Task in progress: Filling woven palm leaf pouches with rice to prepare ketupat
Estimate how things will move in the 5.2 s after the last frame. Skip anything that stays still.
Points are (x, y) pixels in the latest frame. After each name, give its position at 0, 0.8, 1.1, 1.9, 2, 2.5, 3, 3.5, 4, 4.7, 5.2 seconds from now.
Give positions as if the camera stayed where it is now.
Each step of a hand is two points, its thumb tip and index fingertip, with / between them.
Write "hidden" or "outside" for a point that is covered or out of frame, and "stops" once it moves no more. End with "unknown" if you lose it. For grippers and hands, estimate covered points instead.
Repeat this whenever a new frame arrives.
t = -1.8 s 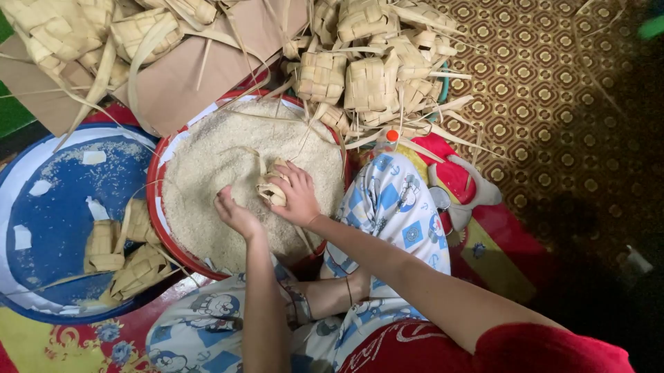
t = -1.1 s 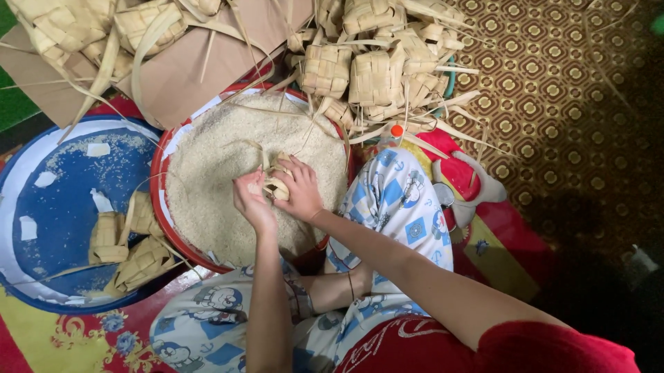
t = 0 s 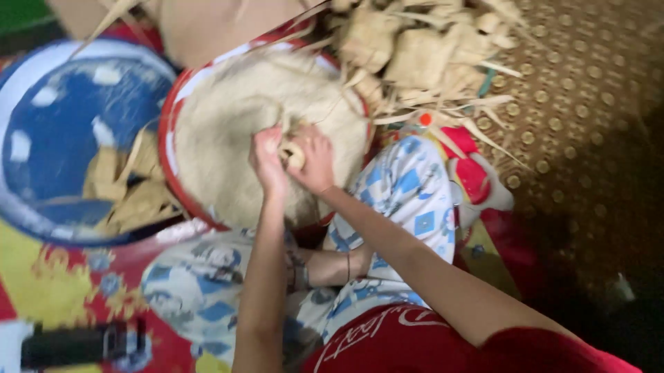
left hand: (260, 130)/(275, 129) (243, 143)/(247, 137) (246, 143)/(255, 138) (259, 151)/(265, 145) (252, 152)/(258, 144) (279, 140)/(291, 134) (244, 160)/(253, 147) (259, 140)/(277, 131) (233, 146)/(240, 139) (263, 136)/(282, 131) (250, 144)/(257, 143)
right hand: (282, 163)/(293, 138) (276, 153)/(285, 128) (272, 168)/(281, 145) (282, 168)/(289, 139) stops

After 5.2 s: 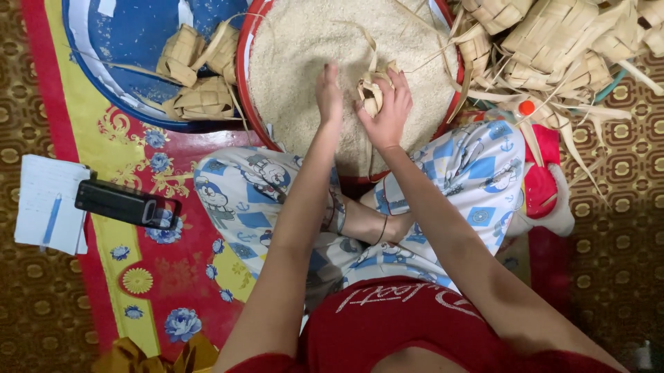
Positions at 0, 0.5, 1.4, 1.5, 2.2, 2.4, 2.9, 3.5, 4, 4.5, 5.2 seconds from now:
left hand: (331, 65)/(336, 67) (315, 59)/(344, 53) (322, 69)/(332, 63) (315, 63)/(333, 58) (337, 63)/(341, 61) (338, 68)/(341, 62) (372, 60)/(388, 60) (352, 64)/(347, 61) (325, 47)/(348, 48) (346, 60)/(346, 57) (359, 49)/(383, 56)

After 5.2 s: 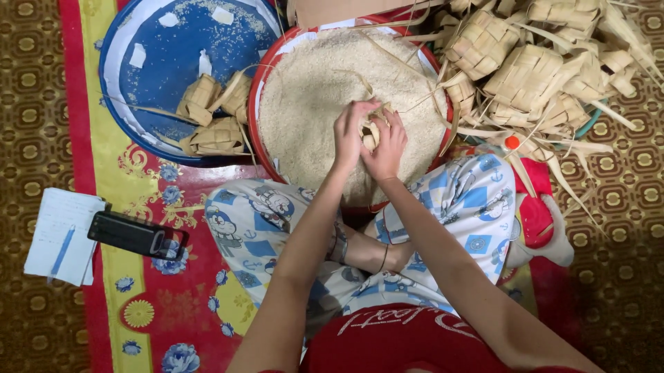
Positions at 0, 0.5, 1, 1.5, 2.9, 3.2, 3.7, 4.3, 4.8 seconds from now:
left hand: (356, 101)/(377, 106) (340, 110)/(343, 113) (322, 97)/(334, 107) (375, 108)/(384, 109) (348, 100)/(348, 99) (327, 104)/(337, 97) (372, 103)/(390, 105) (332, 105)/(336, 102) (364, 99)/(384, 104)

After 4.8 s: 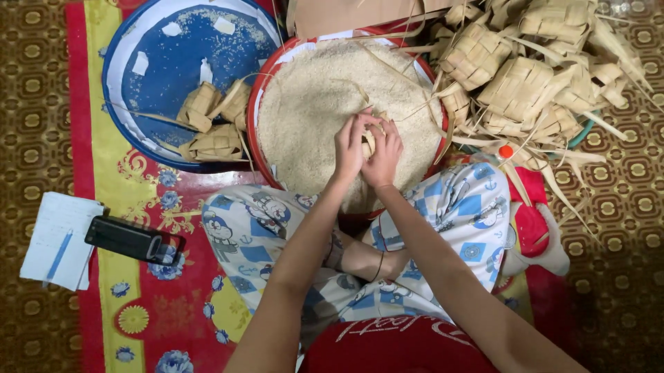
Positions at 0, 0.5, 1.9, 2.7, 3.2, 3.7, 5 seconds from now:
left hand: (359, 115)/(379, 120) (335, 121)/(332, 121) (332, 122)/(339, 117) (342, 119)/(342, 119) (329, 113)/(350, 113) (339, 122)/(344, 121) (332, 129)/(339, 125)

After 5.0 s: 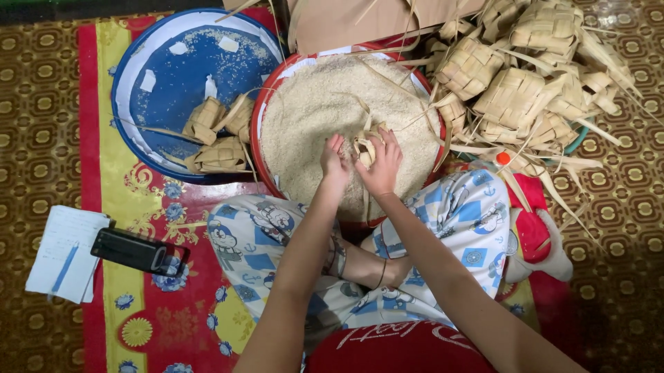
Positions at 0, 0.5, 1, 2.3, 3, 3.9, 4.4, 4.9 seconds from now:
left hand: (328, 138)/(336, 134) (352, 123)/(371, 129) (328, 134)/(336, 130) (396, 152)/(377, 123) (356, 138)/(348, 123) (358, 148)/(365, 137) (355, 146)/(365, 139) (355, 147)/(355, 137)
right hand: (350, 154)/(366, 135) (351, 155)/(366, 136) (350, 158)/(364, 135) (409, 104)/(393, 100) (396, 98)/(369, 90) (351, 162)/(362, 130) (347, 157)/(365, 132) (345, 155)/(363, 134)

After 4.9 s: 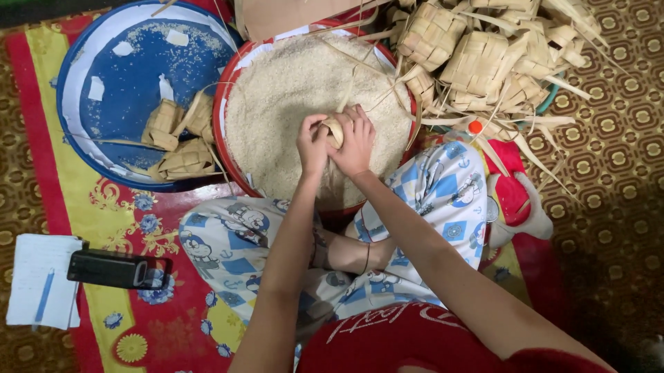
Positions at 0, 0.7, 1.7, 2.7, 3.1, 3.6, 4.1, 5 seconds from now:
left hand: (326, 127)/(325, 116) (329, 128)/(328, 125) (295, 128)/(306, 119) (297, 129)/(309, 120) (295, 110)/(316, 108) (295, 124)/(306, 115) (309, 114)/(320, 107) (339, 138)/(334, 121)
right hand: (316, 138)/(332, 112) (319, 141)/(332, 113) (322, 144)/(333, 121) (323, 144)/(335, 121) (323, 145)/(334, 123) (325, 143)/(336, 122) (325, 145)/(335, 122) (332, 142)/(341, 124)

